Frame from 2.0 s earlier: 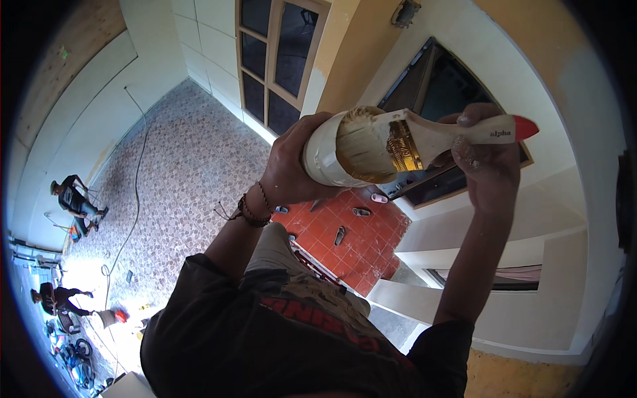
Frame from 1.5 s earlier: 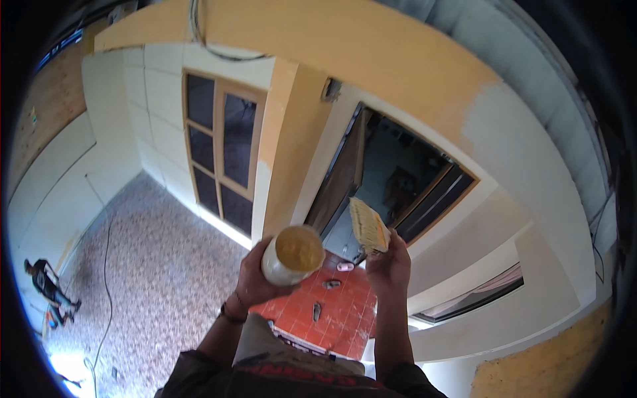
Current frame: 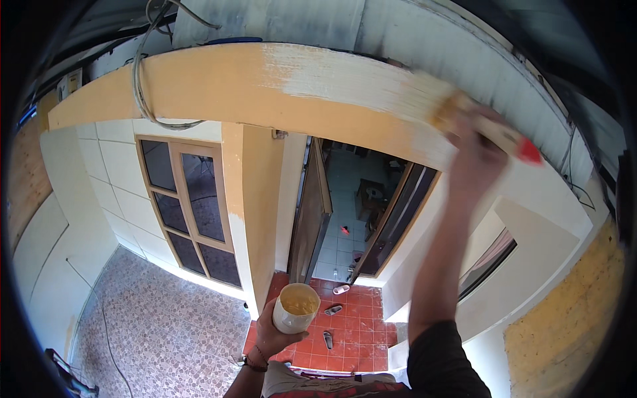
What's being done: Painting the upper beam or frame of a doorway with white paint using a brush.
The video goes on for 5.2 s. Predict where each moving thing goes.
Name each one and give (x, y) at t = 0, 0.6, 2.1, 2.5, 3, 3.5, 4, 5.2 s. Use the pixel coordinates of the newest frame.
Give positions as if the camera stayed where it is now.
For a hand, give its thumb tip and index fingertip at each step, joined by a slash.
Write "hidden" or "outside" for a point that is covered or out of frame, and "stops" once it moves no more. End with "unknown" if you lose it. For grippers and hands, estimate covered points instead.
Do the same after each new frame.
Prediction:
wooden paintbrush with red tip: (470, 115) (165, 80) (152, 72) (161, 68) (293, 86) (151, 64) (202, 51) (135, 73)
white plastic paint cup: (296, 308) (283, 316) (271, 309) (265, 308) (260, 312) (253, 316) stops
left hand: (306, 333)/(283, 299) (299, 339)/(273, 308) (286, 332)/(254, 301) (281, 332)/(248, 303) (277, 334)/(246, 307) (274, 336)/(240, 309) stops
right hand: (452, 106)/(461, 101) (160, 85)/(166, 74) (152, 76)/(151, 68) (145, 83)/(144, 70) (268, 81)/(271, 73) (141, 74)/(141, 62) (181, 58)/(183, 46) (134, 78)/(134, 71)

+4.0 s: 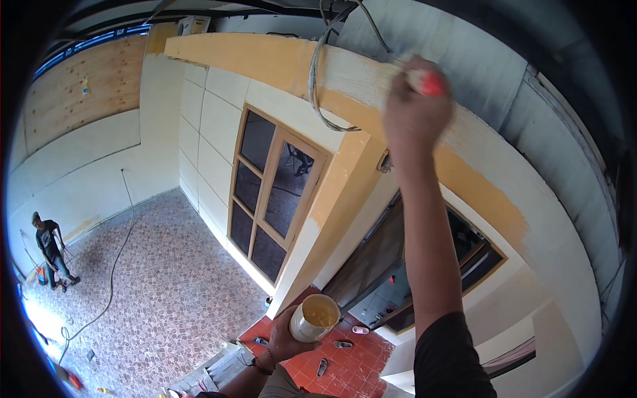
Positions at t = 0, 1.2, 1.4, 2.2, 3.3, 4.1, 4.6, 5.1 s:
wooden paintbrush with red tip: (416, 79) (333, 53) (469, 133) (360, 63) (505, 141) (570, 257) (584, 268) (486, 271)
white plastic paint cup: (315, 317) (311, 320) (311, 320) (306, 320) (333, 324) (339, 330) (343, 333) (348, 336)
left hand: (323, 342)/(307, 307) (318, 346)/(302, 309) (319, 345)/(303, 310) (313, 345)/(296, 310) (337, 350)/(324, 314) unknown
right hand: (394, 72)/(402, 63) (331, 57)/(332, 50) (456, 128)/(464, 123) (358, 60)/(358, 54) (479, 126)/(487, 123) (560, 245)/(566, 236) (581, 253)/(583, 253) (475, 277)/(484, 275)

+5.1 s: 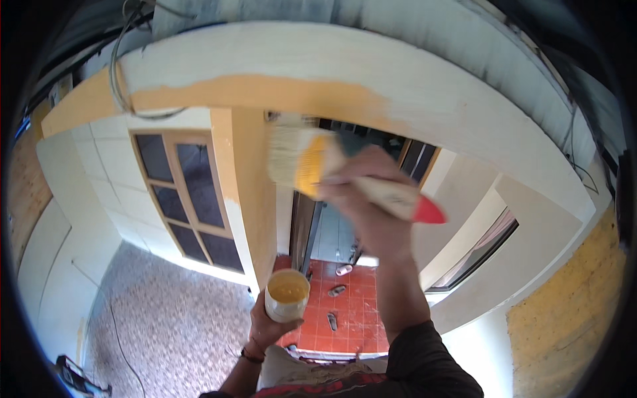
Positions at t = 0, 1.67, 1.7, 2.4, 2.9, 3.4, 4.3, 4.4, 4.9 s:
wooden paintbrush with red tip: (343, 174) (316, 268) (313, 267) (316, 267) (316, 277) (318, 261) (336, 231) (315, 207) (153, 99)
white plastic paint cup: (287, 296) (293, 284) (292, 284) (290, 281) (288, 279) (291, 283) (282, 282) (277, 284) (254, 296)
left hand: (303, 320)/(279, 286) (304, 289)/(268, 269) (303, 289)/(266, 269) (304, 299)/(269, 267) (304, 309)/(276, 266) (303, 307)/(275, 265) (296, 310)/(269, 269) (291, 312)/(263, 273) (271, 319)/(241, 287)
right hand: (334, 186)/(341, 180) (302, 287)/(307, 277) (299, 285)/(304, 274) (312, 279)/(304, 271) (321, 287)/(305, 280) (320, 264)/(311, 250) (355, 231)/(349, 224) (326, 215)/(330, 201) (151, 102)/(149, 94)

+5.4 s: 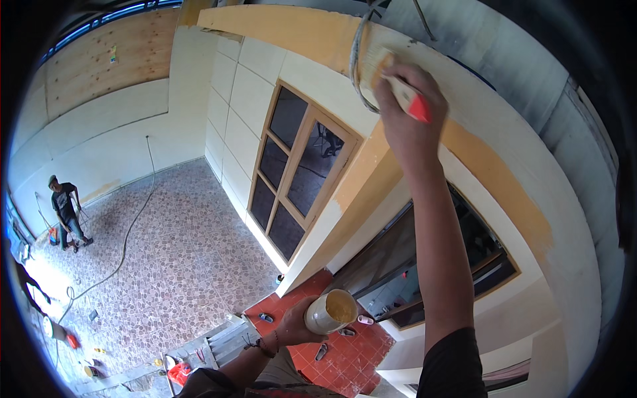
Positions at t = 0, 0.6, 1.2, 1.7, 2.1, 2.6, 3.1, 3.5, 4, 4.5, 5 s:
wooden paintbrush with red tip: (395, 84) (400, 68) (383, 92) (557, 307) (363, 103) (559, 317) (505, 228) (535, 298) (536, 262) (386, 101) (524, 223)
white plastic paint cup: (329, 312) (332, 312) (330, 305) (323, 302) (327, 306) (326, 303) (327, 306) (333, 309) (332, 312) (327, 312) (313, 305)
right hand: (382, 83)/(389, 76) (384, 70)/(387, 65) (384, 94)/(388, 86) (549, 283)/(552, 280) (375, 123)/(384, 104) (558, 298)/(562, 297) (499, 222)/(509, 217) (522, 297)/(535, 285) (532, 253)/(537, 251) (386, 106)/(394, 101) (507, 198)/(508, 193)

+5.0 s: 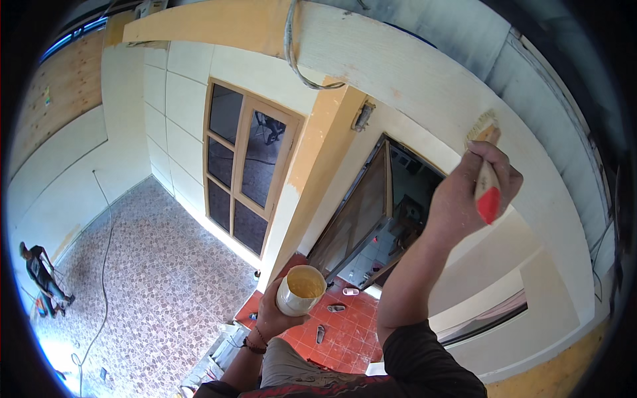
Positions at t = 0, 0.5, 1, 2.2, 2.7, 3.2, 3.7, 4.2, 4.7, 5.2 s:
wooden paintbrush with red tip: (485, 164) (330, 79) (436, 75) outside outside outside outside outside outside (410, 5)
white plastic paint cup: (301, 291) (300, 291) (303, 290) (295, 292) (291, 292) (289, 294) (288, 295) (285, 292) (291, 292) (290, 293)
left hand: (310, 316)/(291, 280) (311, 316)/(291, 279) (313, 316)/(293, 280) (305, 317)/(283, 283) (301, 316)/(279, 284) (301, 318)/(279, 285) (301, 319)/(278, 285) (296, 316)/(272, 284) (302, 317)/(280, 282) (302, 318)/(279, 285)
right hand: (463, 144)/(464, 140) (328, 74)/(326, 70) (411, 67)/(415, 64) (350, 20)/(361, 0) (389, 3)/outside outside outside outside outside outside

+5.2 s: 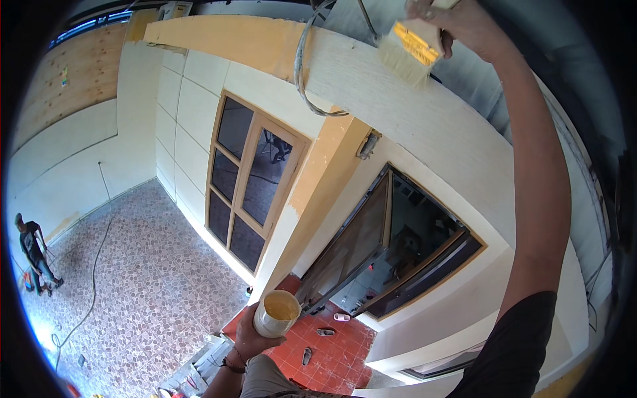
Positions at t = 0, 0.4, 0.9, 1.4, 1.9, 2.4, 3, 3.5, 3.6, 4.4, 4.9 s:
wooden paintbrush with red tip: (421, 35) (415, 35) (343, 11) outside (336, 29) (339, 33) (343, 26) (353, 12) (339, 31) (345, 23) (355, 2)
white plastic paint cup: (277, 313) (278, 314) (268, 313) (266, 312) (267, 313) (264, 312) (262, 311) (263, 311) (264, 311) (263, 314) (258, 314)
left hand: (286, 339)/(266, 304) (287, 341)/(267, 303) (278, 338)/(256, 304) (278, 337)/(254, 303) (278, 339)/(256, 302) (276, 337)/(253, 303) (274, 336)/(250, 303) stops
right hand: (412, 5)/(428, 20) (393, 4)/(413, 18) outside/(344, 5) outside (309, 15)/(334, 28) (312, 18)/(336, 30) (325, 3)/(345, 14) outside/(347, 11) (324, 18)/(340, 26) (326, 7)/(344, 17) outside

